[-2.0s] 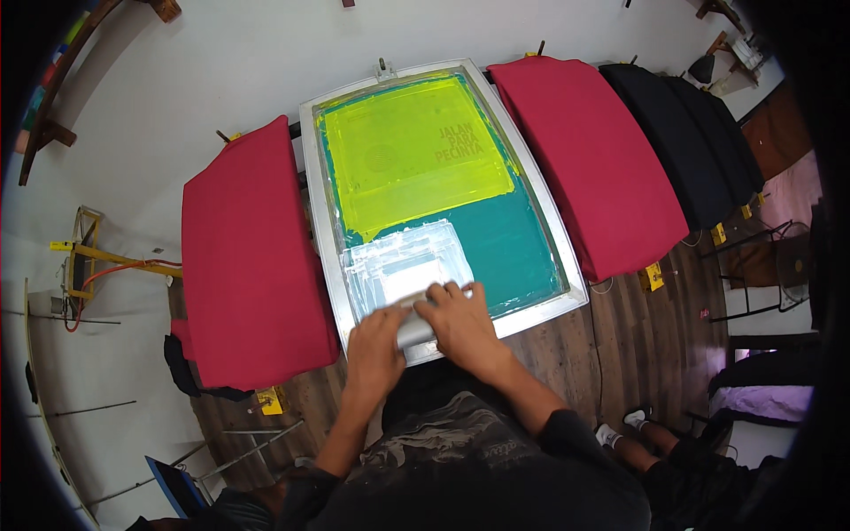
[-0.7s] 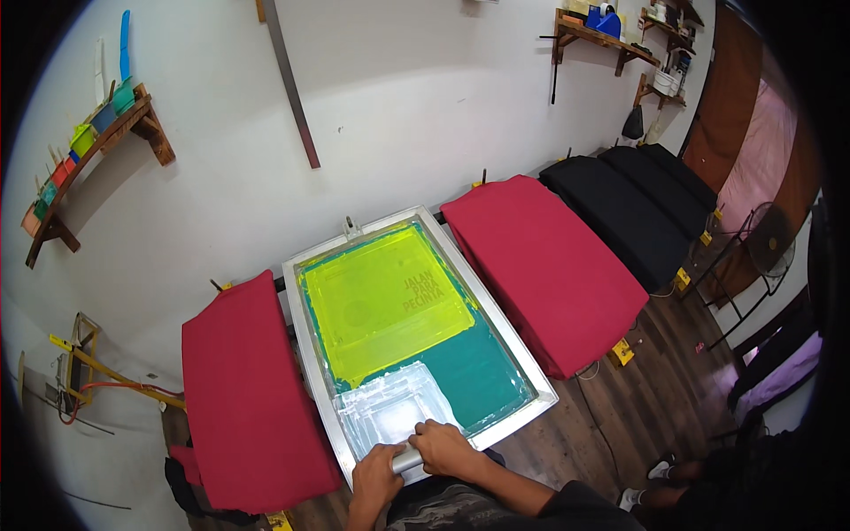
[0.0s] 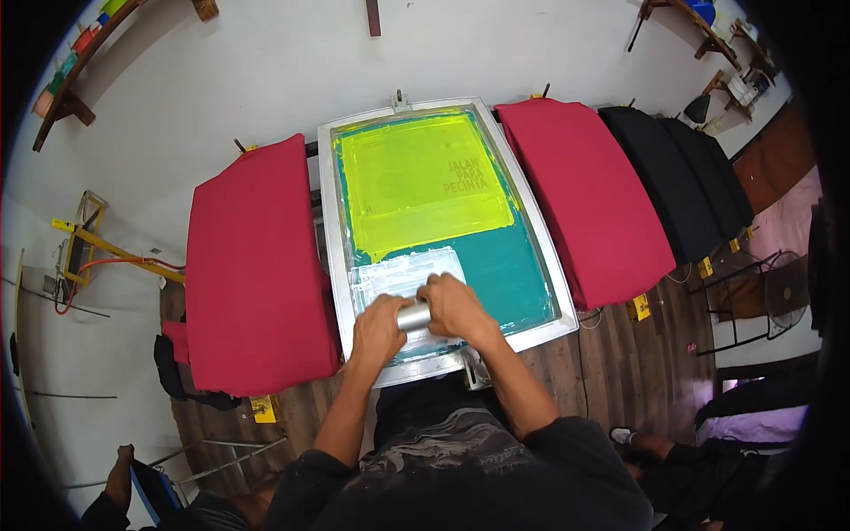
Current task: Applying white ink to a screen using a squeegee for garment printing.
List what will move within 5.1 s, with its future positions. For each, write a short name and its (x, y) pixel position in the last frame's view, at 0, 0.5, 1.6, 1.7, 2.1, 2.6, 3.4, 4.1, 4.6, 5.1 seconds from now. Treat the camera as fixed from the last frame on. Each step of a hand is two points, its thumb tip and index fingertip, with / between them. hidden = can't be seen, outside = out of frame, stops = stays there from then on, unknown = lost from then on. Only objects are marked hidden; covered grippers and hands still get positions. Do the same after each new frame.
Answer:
metal-handled squeegee: (413, 316) (411, 309) (439, 356) (440, 355) (435, 359) stops
left hand: (398, 325)/(409, 304) (394, 322)/(408, 302) (410, 384)/(423, 349) (412, 385)/(424, 349) (427, 394)/(420, 351) (370, 352)/(340, 330) (344, 339)/(351, 354) (341, 335)/(346, 352) (348, 341)/(347, 350) (430, 392)/(429, 346)
right hand: (435, 316)/(424, 302) (435, 311)/(425, 300) (471, 382)/(467, 345) (486, 386)/(489, 351) (528, 376)/(536, 350) (563, 322)/(571, 307) (566, 274)/(564, 294) (574, 264)/(571, 291) (562, 277)/(568, 291) (458, 382)/(438, 342)

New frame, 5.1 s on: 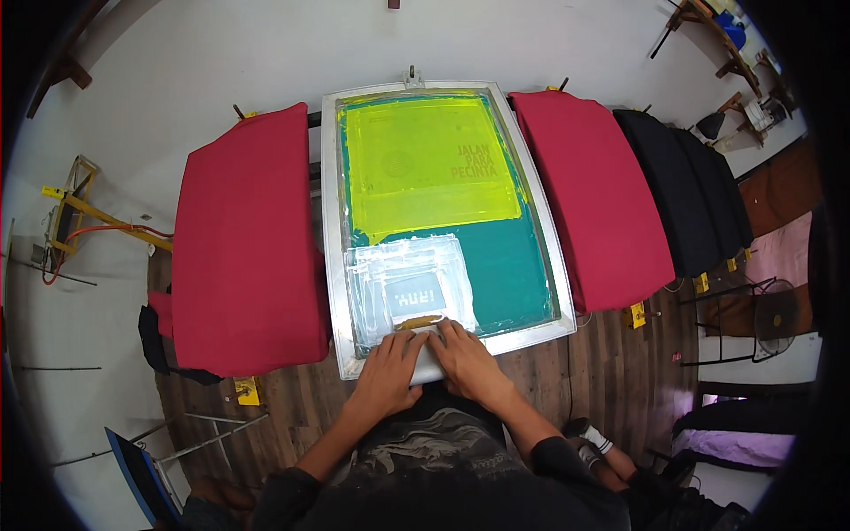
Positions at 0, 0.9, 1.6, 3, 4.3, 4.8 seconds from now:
metal-handled squeegee: (424, 349) (387, 314) (433, 286) (419, 329) (413, 319) (414, 308)
left hand: (420, 383)/(422, 336) (371, 321)/(384, 301) (411, 299)/(423, 285) (399, 338)/(417, 316) (392, 335)/(408, 307) (393, 324)/(410, 298)
right hand: (448, 374)/(431, 332) (408, 315)/(399, 301) (453, 293)/(444, 278) (442, 338)/(430, 312) (434, 324)/(422, 302) (438, 318)/(424, 295)

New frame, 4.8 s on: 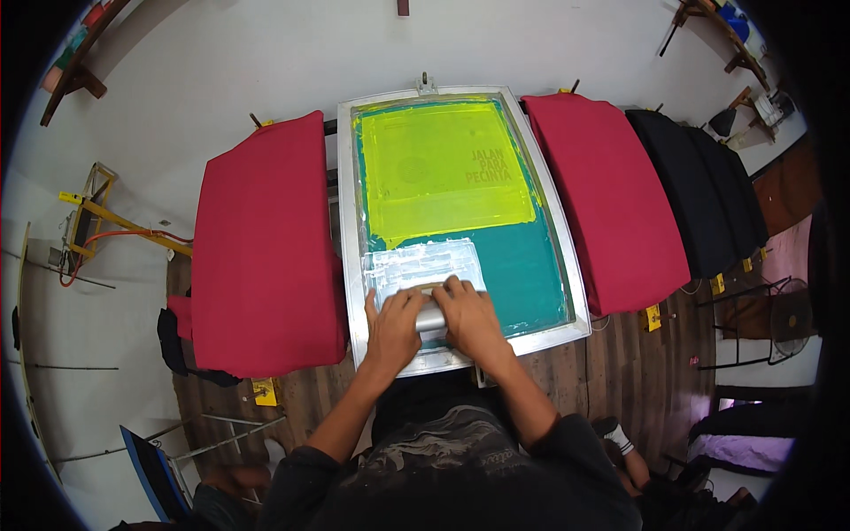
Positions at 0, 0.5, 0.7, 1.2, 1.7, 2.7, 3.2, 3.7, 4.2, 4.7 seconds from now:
metal-handled squeegee: (429, 312) (428, 307) (425, 278) (428, 349) (423, 299) (425, 330) (421, 278) (426, 287) (432, 333) (421, 275)
left hand: (408, 328)/(425, 302) (406, 316)/(420, 294) (402, 291)/(415, 271) (408, 358)/(422, 332) (405, 306)/(421, 285) (407, 340)/(422, 318) (403, 293)/(416, 273) (408, 304)/(417, 291) (410, 339)/(425, 320) (401, 287)/(415, 270)
right hand: (453, 322)/(439, 299) (448, 312)/(435, 290) (446, 285)/(437, 270) (449, 356)/(441, 332) (443, 302)/(436, 284) (448, 333)/(441, 322) (441, 289)/(438, 280) (445, 302)/(444, 290) (451, 336)/(444, 320) (440, 285)/(433, 269)

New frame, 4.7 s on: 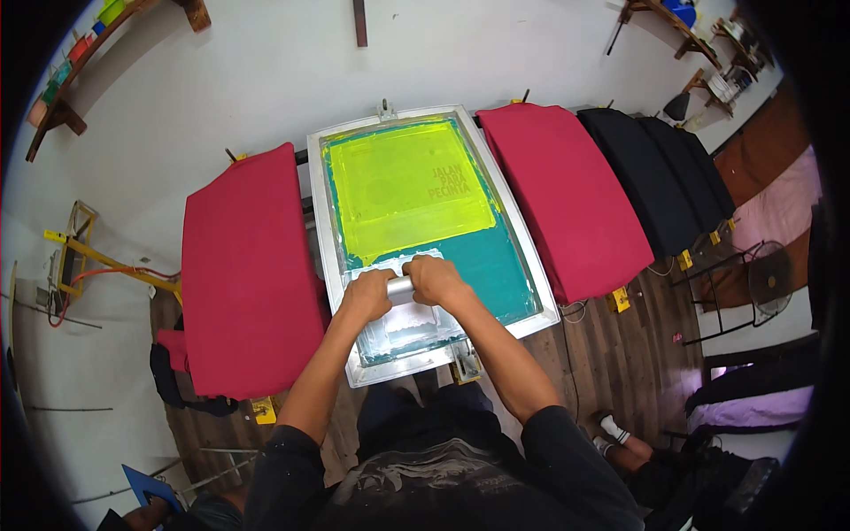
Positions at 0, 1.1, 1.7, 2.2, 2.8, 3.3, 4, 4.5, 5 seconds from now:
metal-handled squeegee: (400, 285) (410, 291) (424, 337) (423, 355) (224, 390) stops
aluminum-framed printing screen: (424, 234) (424, 234) (424, 234) (424, 234) (424, 234) (424, 234) (362, 241) (257, 268) (255, 270)
left hand: (383, 298)/(394, 282) (389, 305)/(400, 289) (405, 346)/(414, 328) (418, 385)/(419, 346) (353, 334)/(320, 322) (329, 328)/(336, 333) (255, 332)/(269, 340) (183, 343)/(198, 350) (185, 347)/(200, 356)
right hand: (418, 293)/(410, 279) (428, 297)/(416, 287) (444, 341)/(430, 324) (453, 371)/(431, 337) (537, 286)/(551, 275) (550, 263)/(545, 281) (523, 293)/(520, 320) (395, 316)/(389, 334) (390, 310)/(387, 330)

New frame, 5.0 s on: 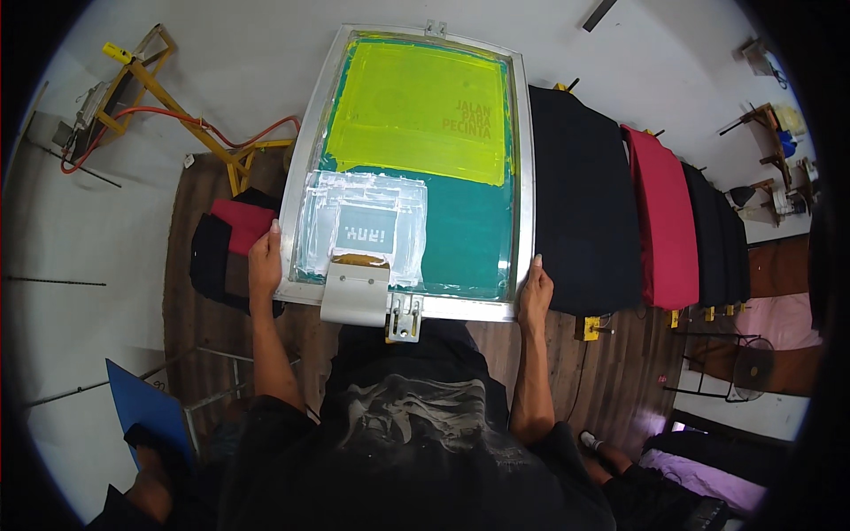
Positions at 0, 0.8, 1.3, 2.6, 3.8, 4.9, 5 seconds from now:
right hand: (538, 257)/(519, 273) (534, 253)/(520, 277) (536, 253)/(521, 274) (533, 255)/(519, 276) (528, 264)/(515, 286) (516, 263)/(507, 283) (516, 262)/(506, 281)

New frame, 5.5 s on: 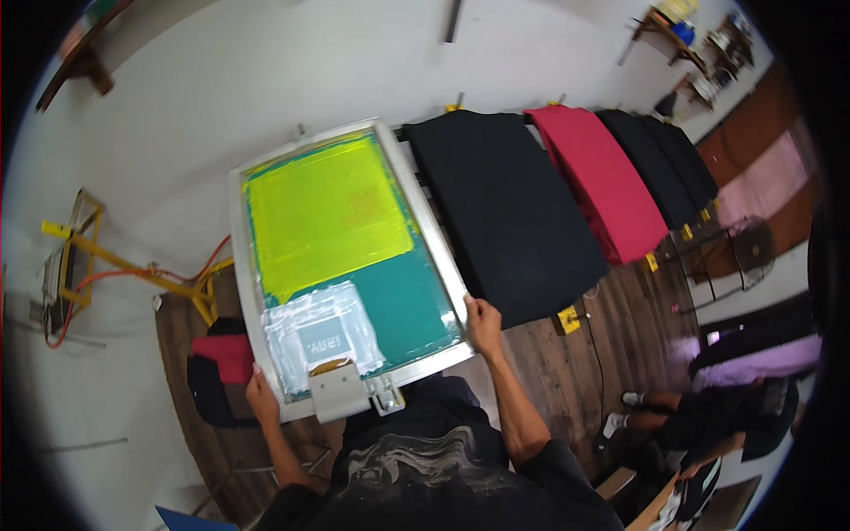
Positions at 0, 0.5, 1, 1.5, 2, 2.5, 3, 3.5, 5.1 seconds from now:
metal-handled squeegee: (337, 390) (337, 390) (335, 392) (334, 389) (330, 385) (301, 359) (333, 314) (341, 365) (331, 384)
left hand: (256, 367)/(267, 371) (279, 338)/(275, 333) (337, 394)/(328, 384) (328, 420)/(323, 375) (317, 392)/(328, 378) (291, 367)/(299, 351) (321, 329)/(331, 316) (326, 378)/(338, 365) (321, 401)/(323, 374)
right hand: (469, 295)/(469, 308) (412, 346)/(420, 321) (349, 425)/(331, 393) (347, 408)/(329, 383) (350, 383)/(344, 374) (324, 360)/(314, 349) (357, 320)/(350, 315) (361, 370)/(356, 358) (351, 390)/(333, 371)

